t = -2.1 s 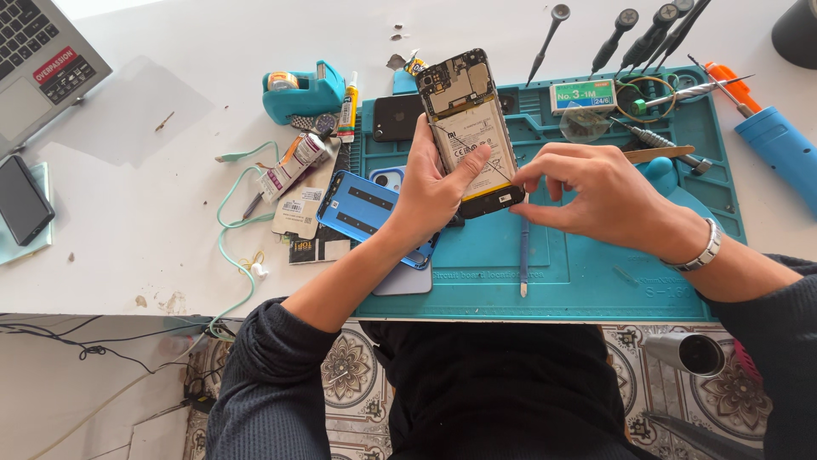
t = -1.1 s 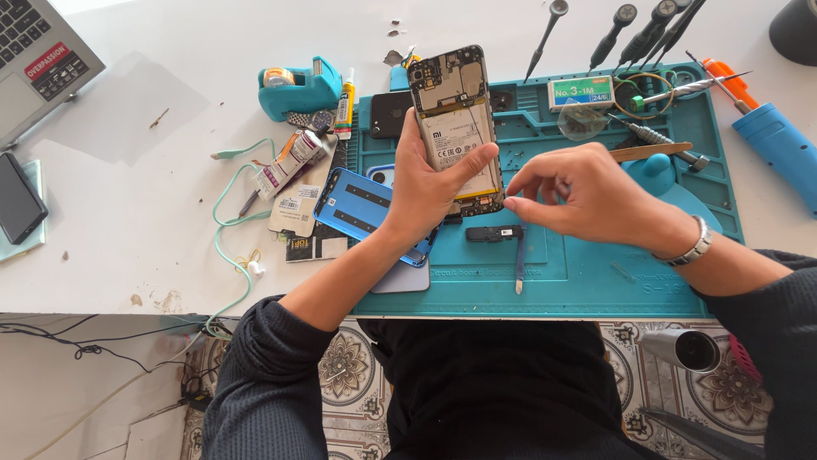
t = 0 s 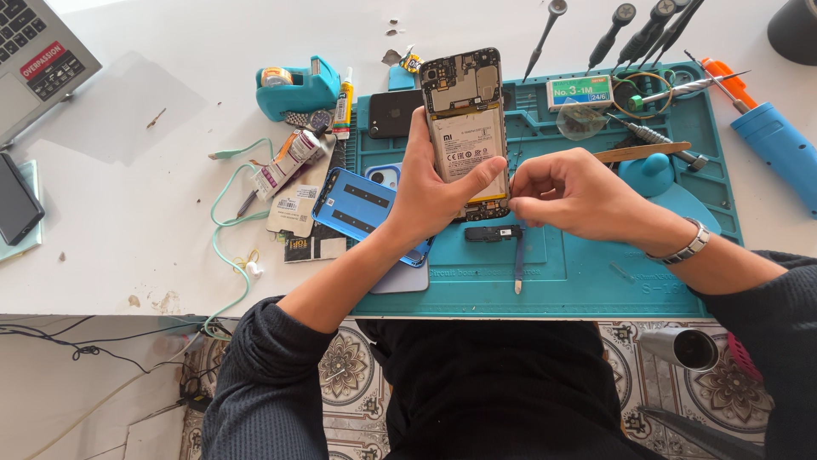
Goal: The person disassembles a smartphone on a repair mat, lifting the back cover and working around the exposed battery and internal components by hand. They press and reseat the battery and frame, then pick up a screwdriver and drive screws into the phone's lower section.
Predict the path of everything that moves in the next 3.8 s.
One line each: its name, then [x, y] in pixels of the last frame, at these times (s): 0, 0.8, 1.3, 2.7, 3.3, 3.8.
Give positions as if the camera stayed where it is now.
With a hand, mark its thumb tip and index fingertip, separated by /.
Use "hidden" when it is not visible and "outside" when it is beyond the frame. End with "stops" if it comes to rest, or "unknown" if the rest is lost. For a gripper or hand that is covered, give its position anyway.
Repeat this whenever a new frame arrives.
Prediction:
opened smartphone with exposed battery: [466, 134] [468, 134] [469, 122] [477, 121] [472, 134] [486, 158]
left hand: [498, 164]/[463, 121] [495, 170]/[440, 94] [500, 189]/[425, 82] [505, 191]/[436, 82] [497, 172]/[469, 110] [504, 195]/[488, 121]
right hand: [513, 209]/[514, 209] [515, 201]/[508, 198] [521, 186]/[509, 181] [529, 188]/[520, 180] [526, 183]/[522, 180] [529, 184]/[527, 184]

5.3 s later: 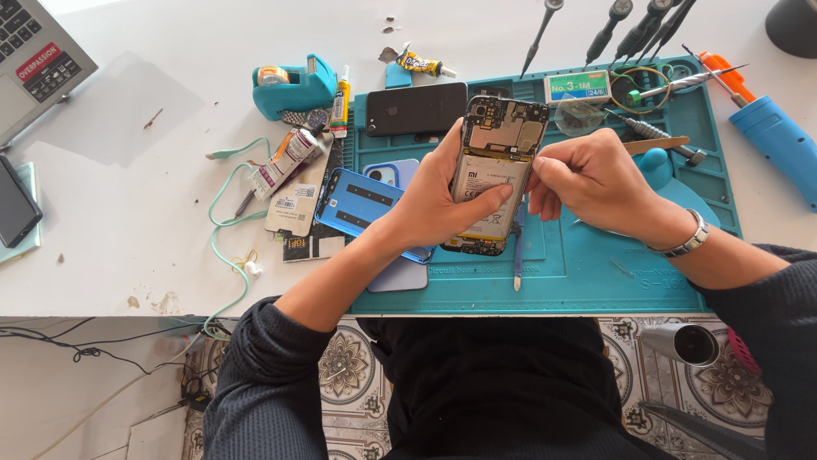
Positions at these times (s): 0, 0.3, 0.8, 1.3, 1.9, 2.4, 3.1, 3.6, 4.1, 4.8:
opened smartphone with exposed battery: [495, 175] [494, 170] [510, 129] [487, 191] [486, 196] [488, 198] stops
left hand: [506, 193]/[505, 135] [507, 179]/[496, 127] [498, 191]/[488, 105] [452, 156]/[459, 134] [454, 163]/[457, 149] [456, 165]/[464, 159] [454, 159]/[458, 149] [459, 161]/[462, 151] [457, 162]/[462, 153] [458, 169]/[469, 158]
right hand: [538, 159]/[531, 190] [540, 143]/[531, 179] [514, 207]/[536, 95] [528, 248]/[487, 146] [528, 254]/[485, 150] stops

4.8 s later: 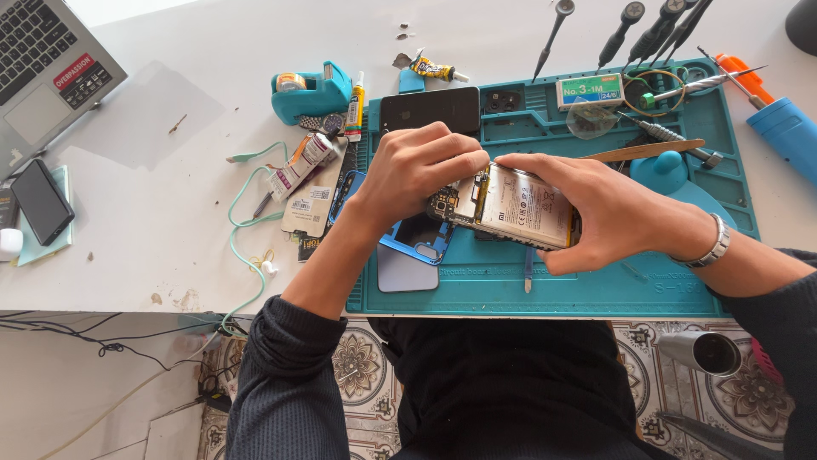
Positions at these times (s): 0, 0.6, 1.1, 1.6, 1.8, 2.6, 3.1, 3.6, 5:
opened smartphone with exposed battery: [503, 204] [505, 205] [506, 206] [506, 206] [505, 206] [508, 210] [525, 230] [530, 231] [512, 192]
left hand: [470, 172]/[481, 161] [472, 166]/[476, 153] [473, 171]/[482, 161] [473, 170]/[481, 154] [472, 170]/[481, 158] [479, 177]/[478, 156] [495, 210]/[485, 189] [503, 221]/[491, 201] [481, 249]/[488, 140]
right hand: [546, 258]/[498, 159] [545, 262]/[493, 155] [551, 261]/[500, 146] [547, 260]/[499, 149] [545, 260]/[501, 148] [551, 265]/[492, 160] [588, 277]/[512, 178] [600, 275]/[509, 184] [553, 244]/[507, 145]

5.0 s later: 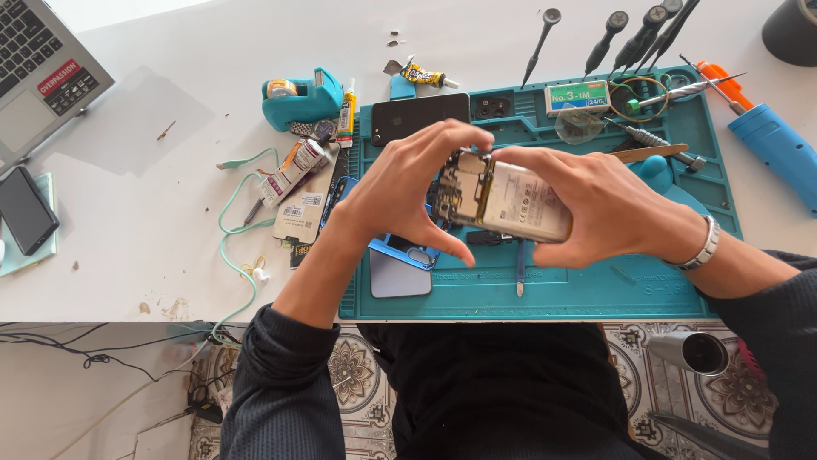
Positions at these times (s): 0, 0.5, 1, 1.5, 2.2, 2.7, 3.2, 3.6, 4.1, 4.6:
opened smartphone with exposed battery: [503, 197] [510, 218] [507, 220] stops
left hand: [473, 253]/[478, 145] [469, 185]/[475, 175] [468, 192]/[474, 183] [473, 191]/[479, 185] [477, 192]/[483, 180] [472, 185]/[474, 180] [475, 189]/[481, 185] [476, 192]/[480, 182] [478, 189]/[474, 181] [478, 188]/[472, 180]
right hand: [543, 248]/[497, 150] [560, 260]/[488, 175] [555, 265]/[487, 172] [550, 265]/[495, 164] [560, 265]/[494, 168] [558, 265]/[488, 171] stops

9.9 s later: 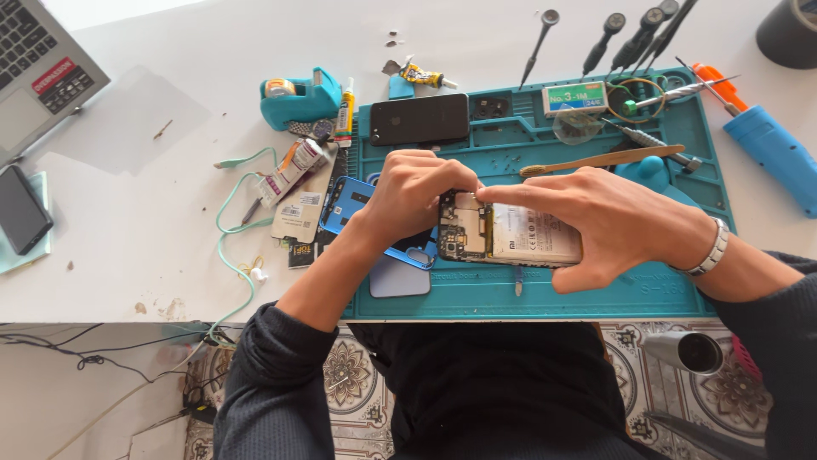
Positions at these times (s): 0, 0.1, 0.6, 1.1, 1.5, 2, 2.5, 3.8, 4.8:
opened smartphone with exposed battery: [509, 229] [511, 227] [510, 230] [510, 231] [509, 231] [511, 233] [511, 155] [526, 229] [531, 236]
left hand: [472, 194]/[467, 190] [474, 194]/[472, 187] [475, 205]/[473, 197] [475, 202]/[476, 192] [475, 202]/[478, 193] [477, 203]/[487, 192] [429, 119]/[467, 117] [527, 196]/[519, 187] [532, 202]/[526, 191]
right hand: [557, 270]/[470, 181] [559, 274]/[491, 177] [561, 276]/[488, 176] [558, 277]/[488, 177] [559, 276]/[488, 179] [562, 279]/[492, 179] [531, 226]/[531, 105] [553, 191]/[564, 204] [554, 200]/[565, 212]

